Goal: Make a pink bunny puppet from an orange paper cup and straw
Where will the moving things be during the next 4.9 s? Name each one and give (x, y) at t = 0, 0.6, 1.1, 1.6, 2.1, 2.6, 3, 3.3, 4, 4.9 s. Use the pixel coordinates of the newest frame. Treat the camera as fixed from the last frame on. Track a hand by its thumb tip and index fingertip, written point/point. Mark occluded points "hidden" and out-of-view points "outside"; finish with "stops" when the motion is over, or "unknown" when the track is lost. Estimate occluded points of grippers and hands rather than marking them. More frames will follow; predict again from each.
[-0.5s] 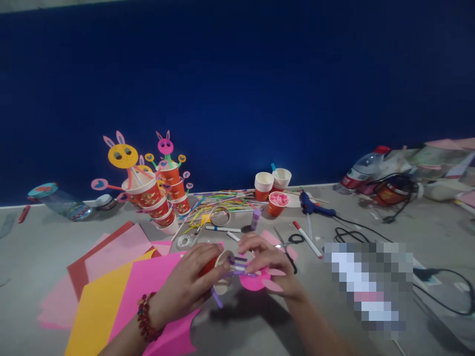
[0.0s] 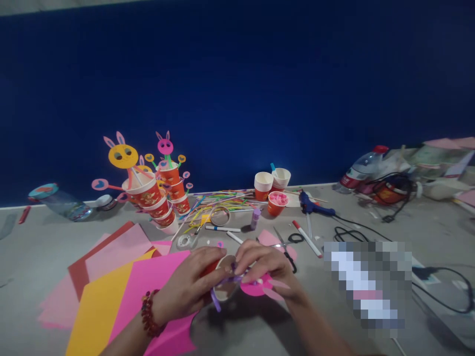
orange cup pink bunny puppet: (223, 275) (225, 275) (223, 272) (214, 262) (204, 260) (211, 269) (207, 266) stops
small pink paper circle: hidden hidden hidden hidden (241, 251) (242, 251) (241, 251) (241, 252) (230, 264) (235, 253)
left hand: (220, 288)/(233, 269) (221, 289)/(233, 269) (223, 276)/(217, 243) (212, 260)/(206, 236) (202, 252)/(197, 236) (212, 260)/(207, 244) (207, 256)/(204, 247) (207, 257)/(204, 245) (203, 257)/(199, 244) (206, 256)/(199, 241)
right hand: (266, 290)/(242, 285) (265, 284)/(245, 270) (251, 243)/(237, 227) (244, 235)/(240, 234) (250, 253)/(243, 251) (250, 255)/(242, 252) (247, 256)/(242, 253) (248, 256)/(241, 253) (235, 266)/(231, 271) (234, 253)/(238, 261)

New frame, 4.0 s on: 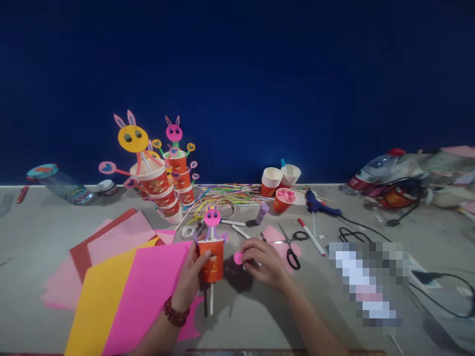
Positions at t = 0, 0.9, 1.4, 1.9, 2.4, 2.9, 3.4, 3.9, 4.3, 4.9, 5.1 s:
small pink paper circle: (238, 258) (241, 247) (241, 254) (242, 255) (242, 255) (243, 255) (242, 273) (241, 281) stops
small pink paper circle: (225, 238) (225, 238) (225, 238) (224, 238) (223, 237) (232, 245) (243, 254) (243, 254) (244, 255) (256, 284) (257, 283)
left hand: (210, 249)/(205, 235) (213, 248)/(204, 233) (210, 247)/(191, 228) (208, 247)/(188, 228) (206, 246)/(188, 228) (208, 252)/(197, 231) (236, 280)/(242, 280) (239, 294)/(241, 288) stops
right hand: (243, 260)/(239, 264) (241, 246)/(244, 254) (244, 255)/(247, 259) (230, 238)/(226, 236) (231, 239)/(228, 238) (250, 257)/(246, 262) (248, 283)/(244, 281) (248, 255)/(241, 255) (249, 256)/(242, 256) (262, 281)/(254, 287) (262, 279)/(253, 285)

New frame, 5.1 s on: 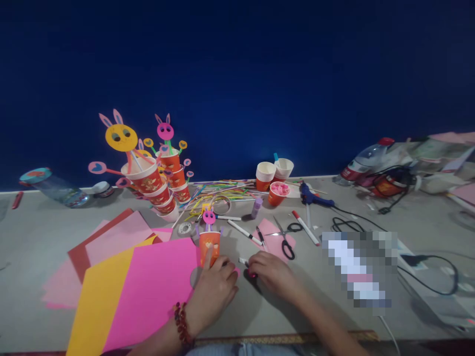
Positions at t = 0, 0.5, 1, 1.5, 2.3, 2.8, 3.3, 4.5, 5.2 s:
white tape roll: (221, 205) (221, 205) (221, 205) (221, 204) (224, 191) (240, 225) (239, 243) (246, 230) (239, 236)
left hand: (238, 287)/(237, 279) (214, 258)/(220, 256) (188, 235)/(190, 225) (224, 210)/(225, 212) (229, 195)/(228, 198) (231, 231)/(233, 235) (242, 269)/(235, 272) (242, 250)/(246, 250) (236, 248)/(241, 240)
right hand: (257, 270)/(249, 277) (260, 262)/(251, 265) (270, 265)/(259, 266) (262, 262)/(252, 265) (270, 262)/(259, 264) (264, 242)/(262, 225) (253, 241)/(251, 226) (249, 245)/(252, 250) (243, 252)/(246, 257)

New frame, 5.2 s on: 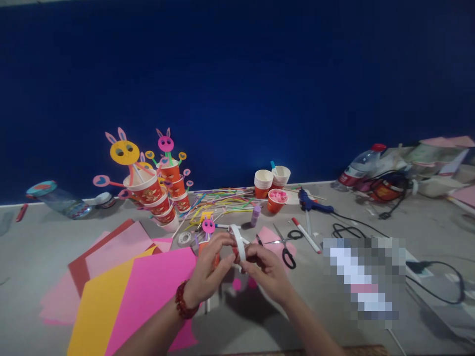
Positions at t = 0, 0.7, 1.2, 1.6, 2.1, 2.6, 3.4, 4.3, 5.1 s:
white tape roll: (237, 244) (244, 242) (240, 240) (234, 238) (230, 236) (228, 236) (228, 240) (225, 242) (234, 294)
left hand: (233, 257)/(239, 248) (237, 268)/(247, 266) (232, 262)/(241, 263) (234, 256)/(238, 259) (230, 251)/(237, 250) (228, 249)/(233, 254) (227, 249)/(232, 253) (214, 244)/(217, 252) (241, 314)/(242, 314)
right hand: (241, 261)/(245, 266) (248, 255)/(248, 258) (243, 250)/(247, 257) (245, 239)/(245, 254) (241, 245)/(240, 240) (242, 245)/(240, 241) (241, 249)/(242, 253) (255, 256)/(253, 260) (257, 279)/(256, 285)

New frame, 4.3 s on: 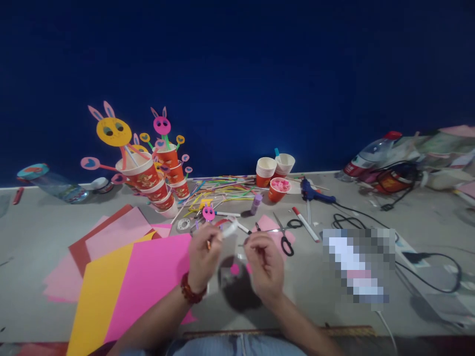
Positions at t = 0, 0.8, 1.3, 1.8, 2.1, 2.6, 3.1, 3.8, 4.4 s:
white tape roll: (225, 230) (232, 279) (236, 292) (241, 282) stops
left hand: (213, 232)/(216, 240) (238, 298)/(239, 298) (245, 310)/(243, 306) (244, 308)/(243, 297) (243, 304)/(246, 291) stops
right hand: (256, 245)/(253, 249) (255, 266)/(254, 271) (255, 264)/(255, 271) (255, 263)/(255, 269) (255, 263)/(255, 269) (255, 263)/(255, 269) (254, 262)/(255, 269) (255, 264)/(254, 268) (256, 266)/(254, 266)

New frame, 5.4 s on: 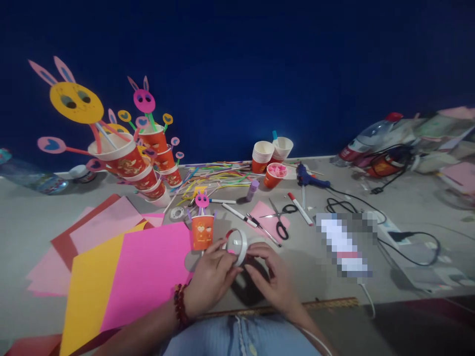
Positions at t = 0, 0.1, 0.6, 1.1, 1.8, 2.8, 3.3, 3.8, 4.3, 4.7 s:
white tape roll: (235, 247) (229, 245) (233, 240) (230, 235) (231, 232) (223, 233) (208, 186) (225, 184) stops
left hand: (237, 265)/(239, 267) (237, 263)/(238, 265) (235, 259)/(246, 245) (231, 252)/(240, 249) (230, 248)/(239, 248) (207, 242)/(216, 239) (207, 196)/(215, 195) (221, 187)/(225, 188) (220, 262)/(227, 258) (224, 271)/(230, 260)
right hand: (251, 263)/(249, 255) (248, 264)/(247, 255) (250, 254)/(247, 248) (244, 247)/(245, 245) (245, 244)/(245, 247) (260, 243)/(259, 247) (263, 240)/(262, 244) (261, 243)/(259, 247) (244, 249)/(242, 242) (238, 252)/(232, 238)

